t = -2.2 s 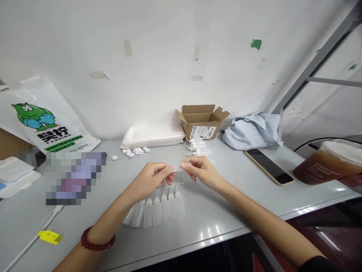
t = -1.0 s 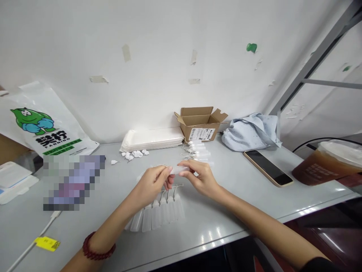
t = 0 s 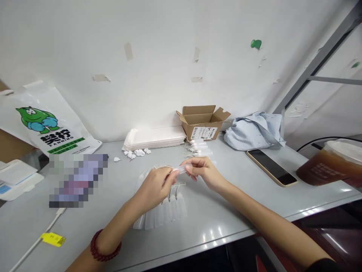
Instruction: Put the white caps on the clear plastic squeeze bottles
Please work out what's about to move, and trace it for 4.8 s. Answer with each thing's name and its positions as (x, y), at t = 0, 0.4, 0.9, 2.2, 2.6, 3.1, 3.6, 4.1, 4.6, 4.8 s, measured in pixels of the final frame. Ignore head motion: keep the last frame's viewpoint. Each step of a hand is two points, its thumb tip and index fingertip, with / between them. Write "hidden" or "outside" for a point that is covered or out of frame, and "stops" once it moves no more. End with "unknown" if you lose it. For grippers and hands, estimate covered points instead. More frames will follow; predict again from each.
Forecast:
clear squeeze bottle: (181, 170) (204, 142) (204, 146) hidden hidden hidden hidden hidden hidden hidden
white cap: (174, 172) (197, 142) (197, 147) hidden hidden hidden hidden hidden hidden hidden
clear squeeze bottle with white cap: hidden (207, 163) (207, 163) (207, 168) (206, 167) (207, 169) (209, 170) stops
clear squeeze bottle: (182, 206) (182, 206) (182, 206) (182, 206) (182, 206) (182, 206) (182, 206) (183, 200) (181, 172) (182, 173)
white cap: hidden hidden hidden (145, 163) (147, 160) (149, 161) (155, 162) (168, 169) (172, 171) (176, 190)
left hand: (178, 171)/(174, 186) (139, 158)/(138, 153) (121, 164)/(122, 159) (147, 164)/(146, 163) (149, 162)/(149, 160) (152, 162)/(153, 158) (158, 163)/(161, 160) (171, 171)/(173, 166) (175, 168)/(173, 167) (176, 168)/(175, 166)
right hand: (184, 168)/(180, 170) (205, 142)/(203, 140) (206, 146)/(203, 145) (209, 172)/(211, 177) (207, 171)/(208, 175) (207, 172)/(209, 177) (197, 193)/(199, 199) (179, 203)/(193, 206) (177, 176)/(183, 173) (175, 179)/(181, 174)

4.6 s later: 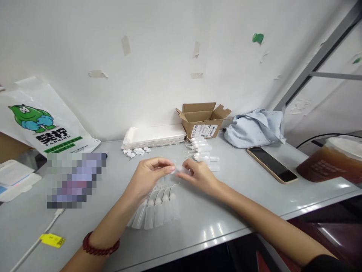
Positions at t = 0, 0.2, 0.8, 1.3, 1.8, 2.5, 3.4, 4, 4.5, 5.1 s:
clear squeeze bottle: (182, 170) (182, 171) (190, 156) (191, 155) (189, 157) (184, 167) stops
white cap: (173, 169) (177, 188) hidden hidden (188, 177) (174, 170) (174, 168) stops
left hand: (176, 167)/(174, 165) (176, 166)/(175, 164) (190, 186)/(197, 183) (186, 187)/(199, 188) (189, 179)/(190, 176) (180, 167)/(175, 182) (179, 164)/(177, 179) (177, 163)/(175, 179) (180, 170)/(180, 171) (178, 163)/(178, 178)
right hand: (177, 174)/(183, 170) (175, 177)/(181, 172) (183, 161)/(191, 161) (184, 159)/(191, 159) (184, 163)/(190, 159) (182, 167)/(185, 165) (182, 170)/(181, 165) (182, 169)/(181, 164) (184, 165)/(181, 171) (183, 167)/(179, 166)

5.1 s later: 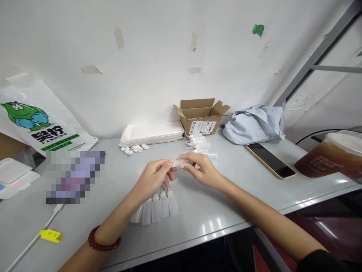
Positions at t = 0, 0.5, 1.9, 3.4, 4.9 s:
clear squeeze bottle: (181, 163) (181, 166) (206, 148) hidden hidden
white cap: (173, 163) (173, 169) (199, 149) hidden hidden
clear squeeze bottle: (173, 204) (173, 204) (173, 204) (173, 205) (180, 162)
white cap: hidden hidden (133, 153) (167, 159) (171, 162)
left hand: (175, 160)/(176, 174) (178, 166)/(173, 179) (133, 154)/(136, 152) (164, 161)/(172, 157) (175, 161)/(175, 159)
right hand: (180, 164)/(177, 163) (181, 160)/(193, 170) (205, 152)/(203, 148) (171, 208)/(187, 205) (177, 167)/(175, 154)

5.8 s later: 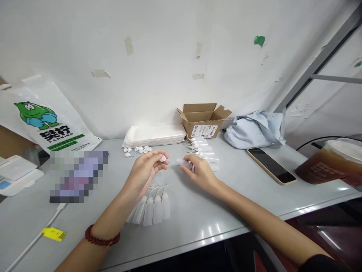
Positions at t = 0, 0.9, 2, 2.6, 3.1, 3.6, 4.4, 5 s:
clear squeeze bottle: (184, 163) (184, 161) (176, 169) (179, 168) (180, 168) (184, 163) (183, 170) (183, 171)
white cap: (163, 159) (164, 162) (167, 162) (171, 163) (171, 166) (163, 168) (172, 163) (175, 169)
left hand: (163, 153)/(165, 154) (167, 160)/(169, 162) (168, 155)/(171, 164) (174, 160)/(173, 168) (179, 165)/(178, 167) (168, 171)/(173, 162) (176, 165)/(178, 166) (179, 168)/(177, 171)
right hand: (181, 166)/(183, 162) (180, 164)/(180, 164) (175, 178)/(173, 166) (176, 176)/(172, 164) (177, 176)/(173, 162) (182, 163)/(179, 160) (182, 164)/(179, 168) (181, 164)/(185, 167)

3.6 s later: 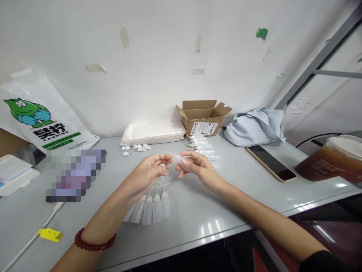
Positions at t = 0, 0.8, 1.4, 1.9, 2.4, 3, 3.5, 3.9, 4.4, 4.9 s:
clear squeeze bottle: (183, 161) (183, 168) (183, 169) (182, 169) (180, 168) (180, 162) (180, 161) (182, 164) (181, 162) (180, 167)
white cap: (162, 166) (171, 162) (175, 167) (174, 167) (172, 167) (172, 162) (172, 162) (174, 166) (174, 166) (173, 169)
left hand: (168, 169)/(173, 160) (176, 163)/(177, 164) (178, 167)/(177, 169) (178, 167)/(177, 173) (177, 165)/(175, 173) (176, 161)/(172, 172) (175, 160)/(175, 168) (178, 165)/(172, 177) (178, 162)/(174, 178) (179, 164)/(177, 180)
right hand: (182, 161)/(178, 158) (182, 163)/(178, 166) (181, 162)/(185, 165) (182, 160)/(186, 165) (181, 162)/(181, 163) (185, 160)/(183, 165) (186, 157)/(183, 161) (186, 156)/(187, 166) (185, 156)/(181, 161) (182, 160)/(186, 172)

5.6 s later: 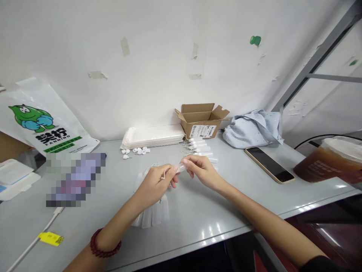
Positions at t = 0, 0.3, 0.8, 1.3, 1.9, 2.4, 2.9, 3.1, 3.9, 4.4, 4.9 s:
clear squeeze bottle: (180, 168) (180, 167) (188, 157) (202, 160) (209, 161) (212, 166) stops
white cap: (174, 172) (173, 170) (182, 157) (196, 158) (201, 161) (205, 165) stops
clear squeeze bottle: (165, 209) (165, 209) (165, 209) (165, 209) (165, 209) (165, 209) (165, 209) (165, 209) (172, 195) (174, 178) (176, 175)
white cap: hidden hidden hidden (127, 157) (129, 162) (130, 162) (132, 161) (134, 160) (164, 162) (166, 159) (170, 163)
left hand: (179, 167)/(179, 183) (178, 168)/(175, 182) (168, 166)/(167, 156) (123, 161)/(129, 155) (126, 163)/(128, 162) (129, 162)/(129, 164) (132, 161)/(132, 162) (133, 160)/(133, 161) (165, 163)/(164, 162) (169, 160)/(166, 158) (173, 163)/(173, 167)
right hand: (183, 160)/(184, 170) (183, 164)/(179, 166) (188, 154)/(187, 160) (205, 146)/(204, 150) (209, 162)/(213, 161) (212, 155)/(219, 155) (204, 176)/(209, 180) (205, 175)/(210, 179) (171, 208)/(171, 212) (173, 188)/(173, 188) (178, 186)/(175, 188)

